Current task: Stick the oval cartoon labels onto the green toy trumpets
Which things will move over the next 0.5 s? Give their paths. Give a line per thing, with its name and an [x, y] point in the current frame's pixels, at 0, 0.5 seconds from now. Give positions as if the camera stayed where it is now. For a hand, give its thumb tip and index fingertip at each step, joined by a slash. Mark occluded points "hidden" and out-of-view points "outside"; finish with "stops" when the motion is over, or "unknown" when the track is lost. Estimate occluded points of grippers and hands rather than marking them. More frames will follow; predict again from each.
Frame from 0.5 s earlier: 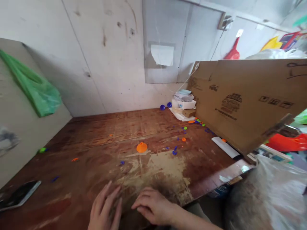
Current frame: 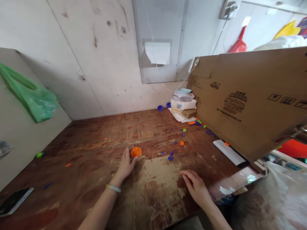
orange plastic cone piece: [136, 152] [182, 141]
left hand: [138, 157]/[133, 149] [181, 141]/[178, 142]
right hand: [185, 175]/[179, 175] [177, 180]/[171, 174]

